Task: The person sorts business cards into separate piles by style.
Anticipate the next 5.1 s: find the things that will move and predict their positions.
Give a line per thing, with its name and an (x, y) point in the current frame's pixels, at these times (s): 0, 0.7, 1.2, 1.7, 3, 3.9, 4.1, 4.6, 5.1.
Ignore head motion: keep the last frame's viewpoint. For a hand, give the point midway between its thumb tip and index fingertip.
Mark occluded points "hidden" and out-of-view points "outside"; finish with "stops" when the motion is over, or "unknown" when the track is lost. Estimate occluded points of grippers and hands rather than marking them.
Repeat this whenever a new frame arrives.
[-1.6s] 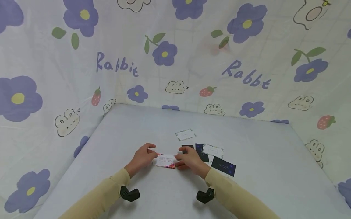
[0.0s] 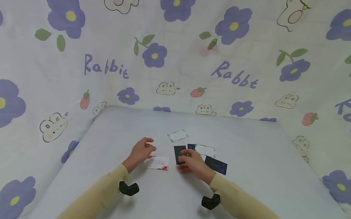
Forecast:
dark navy business card: (180, 153) (180, 153) (180, 153) (184, 155) (175, 155) (170, 160) (170, 163) (177, 165) (183, 170)
left hand: (159, 141) (180, 138) (187, 137) (188, 139) (169, 140) (163, 148) (164, 150) (169, 151) (174, 153)
right hand: (182, 151) (193, 155) (194, 156) (195, 156) (191, 147) (187, 148) (189, 150) (195, 151) (198, 156)

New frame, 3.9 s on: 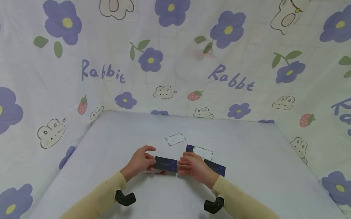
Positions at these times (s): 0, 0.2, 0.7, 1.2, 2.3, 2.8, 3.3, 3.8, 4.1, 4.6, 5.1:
dark navy business card: (166, 164) (167, 167) (174, 169) (180, 174) (181, 170) stops
left hand: (160, 151) (161, 154) (166, 155) (171, 156) (173, 156) stops
right hand: (185, 151) (186, 153) (192, 155) (196, 159) (196, 156) (196, 156) (195, 156) (195, 154) (196, 154) (196, 154) (200, 151)

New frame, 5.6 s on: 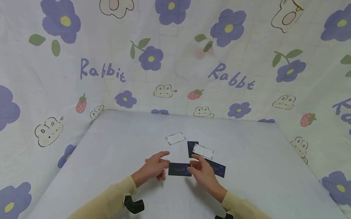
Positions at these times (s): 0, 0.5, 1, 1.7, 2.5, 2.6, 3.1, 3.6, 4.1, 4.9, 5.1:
dark navy business card: (191, 149) (191, 149) (191, 149) (191, 149) (191, 149) (191, 149) (191, 149) (197, 150) (197, 153) (187, 151) (184, 151)
left hand: (173, 154) (173, 157) (172, 154) (166, 143) (175, 138) (177, 137) (189, 134) (201, 131) (202, 134) (187, 131) (183, 130)
right hand: (192, 156) (195, 154) (197, 154) (205, 154) (205, 154) (204, 153) (204, 152) (205, 151) (207, 150) (204, 148) (202, 147)

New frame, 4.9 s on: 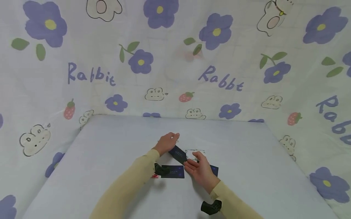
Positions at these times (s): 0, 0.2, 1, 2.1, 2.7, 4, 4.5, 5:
dark navy business card: (178, 155) (175, 155) (170, 158) (172, 167) (172, 170) stops
left hand: (180, 133) (175, 133) (165, 137) (165, 147) (165, 152) stops
right hand: (197, 150) (194, 149) (187, 147) (188, 152) (188, 155) stops

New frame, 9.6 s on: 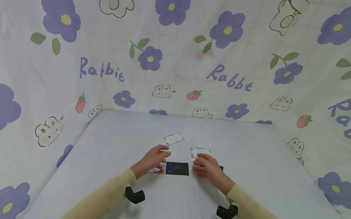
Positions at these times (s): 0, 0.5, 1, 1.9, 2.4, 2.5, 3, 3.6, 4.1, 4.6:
dark navy business card: (222, 168) (222, 168) (219, 167) (220, 167) (218, 168) (217, 168) (206, 167) (185, 164) (177, 166) (177, 168)
left hand: (173, 147) (180, 147) (203, 149) (209, 150) (209, 151) (208, 151) (198, 149) (177, 146) (170, 148) (171, 150)
right hand: (198, 153) (205, 154) (225, 156) (227, 157) (228, 157) (228, 157) (220, 155) (201, 151) (193, 151) (192, 153)

